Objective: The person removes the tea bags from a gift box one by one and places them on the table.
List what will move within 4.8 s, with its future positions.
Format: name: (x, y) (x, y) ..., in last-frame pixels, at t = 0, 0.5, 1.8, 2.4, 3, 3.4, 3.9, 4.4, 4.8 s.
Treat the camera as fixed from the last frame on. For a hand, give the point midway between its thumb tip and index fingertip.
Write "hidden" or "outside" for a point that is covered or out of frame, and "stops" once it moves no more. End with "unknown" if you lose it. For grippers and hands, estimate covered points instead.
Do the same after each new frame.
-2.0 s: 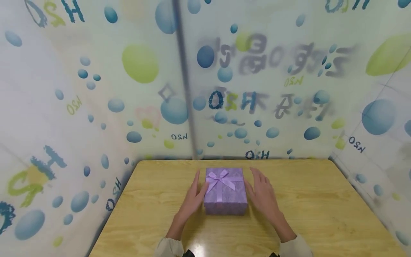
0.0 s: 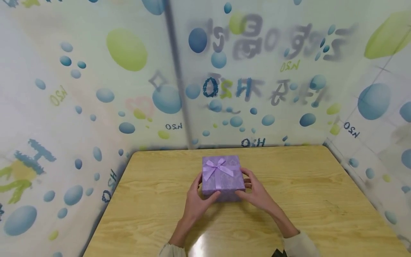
purple gift box lid with bow: (223, 174) (222, 174) (195, 171) (175, 175) (166, 176) (164, 179) (162, 182) stops
left hand: (208, 181) (207, 181) (180, 180) (161, 185) (152, 187) (151, 188) (150, 192) (149, 194) (147, 195)
right hand: (233, 180) (232, 181) (206, 178) (185, 185) (174, 185) (172, 187) (172, 192) stops

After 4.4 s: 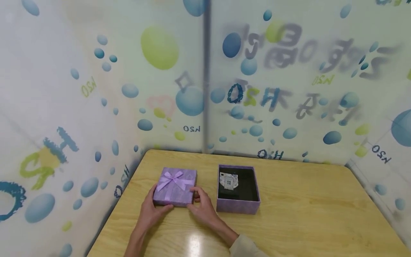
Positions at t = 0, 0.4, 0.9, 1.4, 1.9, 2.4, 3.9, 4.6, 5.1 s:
left hand: (161, 195) (160, 195) (160, 183) (209, 174) (227, 177) (229, 181) stops
right hand: (184, 197) (185, 197) (192, 206) (206, 238) (229, 216) (230, 177) (227, 185) (229, 180) (230, 177)

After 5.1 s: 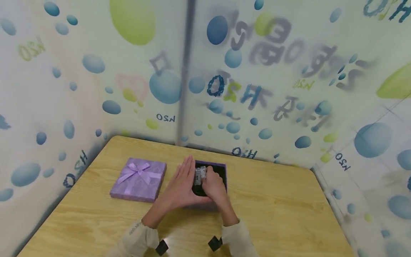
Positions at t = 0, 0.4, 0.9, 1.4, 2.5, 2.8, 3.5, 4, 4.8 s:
white and black tea bag packet: (200, 177) (199, 177) (199, 175) (200, 174) (223, 169) (226, 168) (241, 167) (240, 173) (237, 169)
right hand: (202, 174) (200, 174) (199, 171) (199, 169) (229, 164) (233, 165) (246, 167) (245, 171) (239, 170)

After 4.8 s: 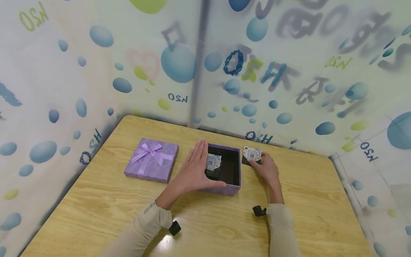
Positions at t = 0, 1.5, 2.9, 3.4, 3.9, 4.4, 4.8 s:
right hand: (253, 157) (261, 153) (220, 156) (216, 161) (216, 166) (213, 167) (211, 168)

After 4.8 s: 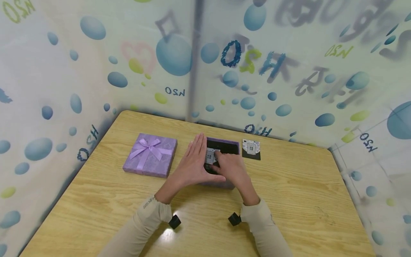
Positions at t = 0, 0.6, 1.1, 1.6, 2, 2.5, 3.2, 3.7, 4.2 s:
white and black tea bag packet: (211, 158) (211, 158) (211, 159) (211, 160) (212, 159) (212, 160) (211, 158) (215, 150) (221, 149)
right hand: (210, 163) (210, 162) (210, 159) (212, 159) (213, 157) (211, 158) (212, 156) (218, 148) (229, 146)

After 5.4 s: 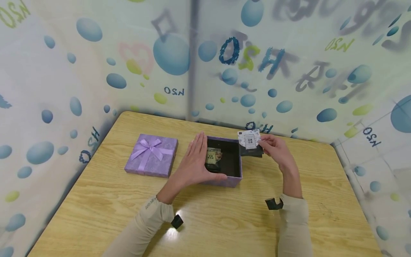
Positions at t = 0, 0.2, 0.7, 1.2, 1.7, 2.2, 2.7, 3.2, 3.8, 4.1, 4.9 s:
white and black tea bag packet: (250, 142) (253, 142) (263, 142) (271, 144) (275, 148) (274, 150) stops
right hand: (256, 141) (259, 141) (269, 141) (276, 143) (281, 147) (279, 149) (278, 152) (282, 151) (275, 143) (267, 140) (241, 140)

